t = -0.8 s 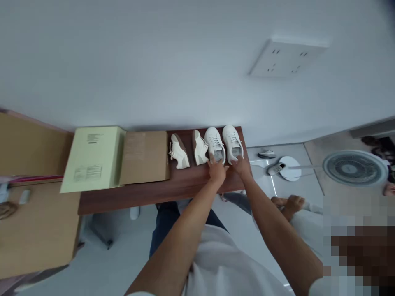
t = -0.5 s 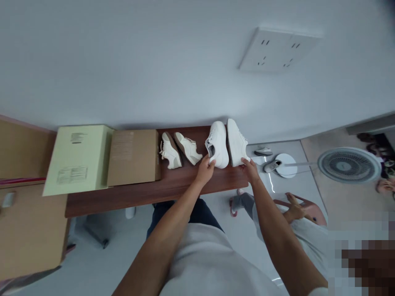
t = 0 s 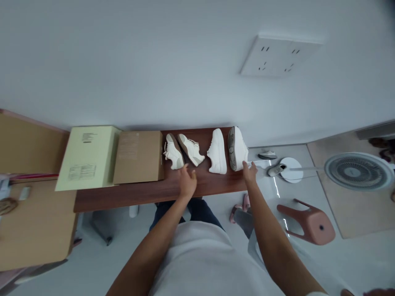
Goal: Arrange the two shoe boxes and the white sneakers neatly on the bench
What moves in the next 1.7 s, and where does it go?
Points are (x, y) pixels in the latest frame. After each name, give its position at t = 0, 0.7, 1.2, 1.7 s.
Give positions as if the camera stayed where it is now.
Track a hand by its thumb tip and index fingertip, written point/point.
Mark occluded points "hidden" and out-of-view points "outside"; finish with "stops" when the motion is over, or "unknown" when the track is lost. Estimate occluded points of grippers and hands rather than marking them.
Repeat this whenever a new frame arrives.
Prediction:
small cream sneaker: (173, 152) (172, 141) (184, 146) (182, 152)
small cream sneaker: (191, 150) (191, 150) (200, 150) (204, 153)
left hand: (194, 171)/(188, 164) (184, 151)/(163, 148) (192, 159)/(174, 150) (184, 173)/(171, 160)
right hand: (242, 162)/(251, 159) (217, 163)/(227, 151) (194, 167)/(203, 150) (200, 173)/(208, 158)

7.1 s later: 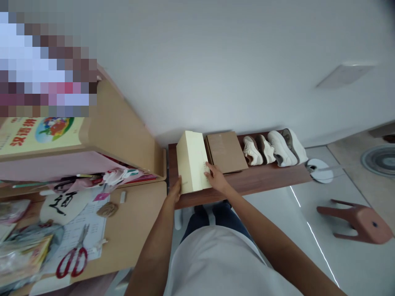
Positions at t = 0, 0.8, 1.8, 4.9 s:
pale green shoe box: (193, 162) (184, 161) stops
left hand: (181, 175)/(186, 178) (175, 177)/(171, 174) (176, 176)/(165, 173) (220, 167)/(220, 169)
right hand: (203, 172)/(204, 163) (196, 177)/(195, 170) (203, 179)/(206, 167) (252, 161)/(248, 152)

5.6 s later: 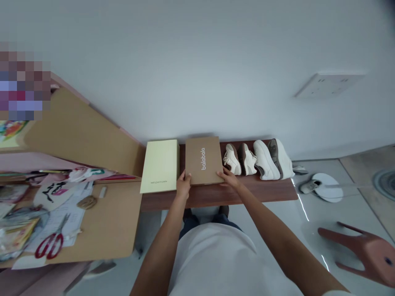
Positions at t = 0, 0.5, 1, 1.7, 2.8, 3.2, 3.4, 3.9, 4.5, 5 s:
small cream sneaker: (232, 160) (232, 160) (232, 160) (230, 159) (226, 152) (224, 153) stops
small cream sneaker: (248, 160) (248, 160) (248, 160) (246, 159) (241, 152) (240, 153) stops
large white sneaker: (265, 160) (265, 160) (265, 160) (265, 160) (265, 160) (265, 160) (265, 160) (263, 159) (265, 157) (263, 153)
left hand: (190, 174)/(187, 169) (189, 173)/(184, 169) (188, 174)/(181, 169) (233, 175)/(229, 170) (231, 167)/(232, 166) (230, 167)/(231, 166) (229, 167)/(230, 161) (264, 180)/(261, 173) (266, 176)/(267, 172) (270, 171)/(269, 170)
right hand: (217, 172)/(219, 165) (213, 171)/(215, 166) (216, 171)/(218, 166) (250, 175)/(250, 168) (246, 167)/(242, 166) (244, 168)/(240, 167) (244, 168)/(240, 165) (287, 171)/(287, 167) (285, 175)/(285, 173) (283, 172)/(282, 172)

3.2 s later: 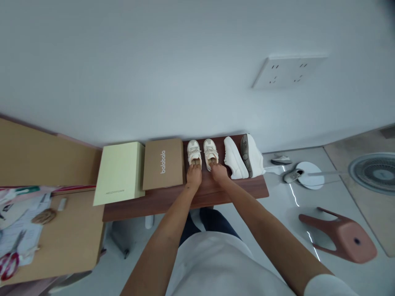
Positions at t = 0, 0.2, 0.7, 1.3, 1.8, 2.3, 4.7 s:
large white sneaker: (235, 159) (235, 159) (235, 158) (236, 156) (233, 152) (230, 151) (229, 156)
large white sneaker: (252, 155) (252, 155) (252, 155) (253, 155) (250, 151) (246, 150) (245, 155)
left hand: (197, 170)/(201, 168) (196, 170)/(199, 162) (234, 181)/(232, 173) (236, 176)/(238, 172) (238, 172)/(239, 171) (236, 171)/(237, 169) (94, 204)/(83, 191)
right hand: (213, 170)/(210, 168) (213, 170)/(210, 166) (259, 169)/(259, 164) (255, 174)/(256, 171) (254, 171)/(253, 170) (250, 170)/(249, 169) unknown

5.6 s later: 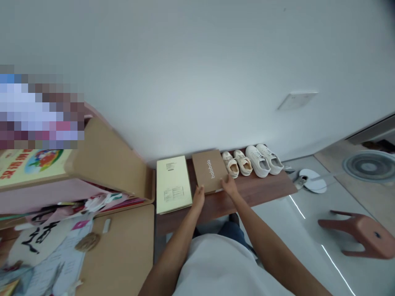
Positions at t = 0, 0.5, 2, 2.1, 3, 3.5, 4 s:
brown shoe box: (210, 170) (214, 178) (210, 172) stops
right hand: (223, 178)/(228, 173) (233, 177)/(224, 184) (266, 171)/(263, 170) (275, 168)/(275, 166) unknown

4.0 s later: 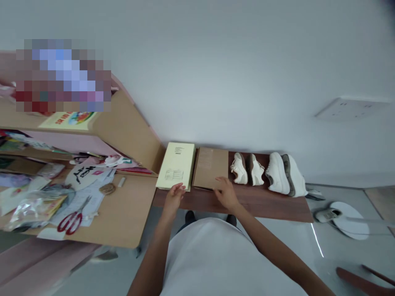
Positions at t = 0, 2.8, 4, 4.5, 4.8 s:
left hand: (185, 187)/(184, 186) (162, 165)/(172, 170) (164, 177)/(163, 170) (161, 173)/(164, 171) (166, 173)/(172, 176)
right hand: (216, 189)/(217, 179) (183, 172)/(187, 171) (168, 175)/(178, 168) (173, 176)/(182, 168) (183, 176)/(189, 168)

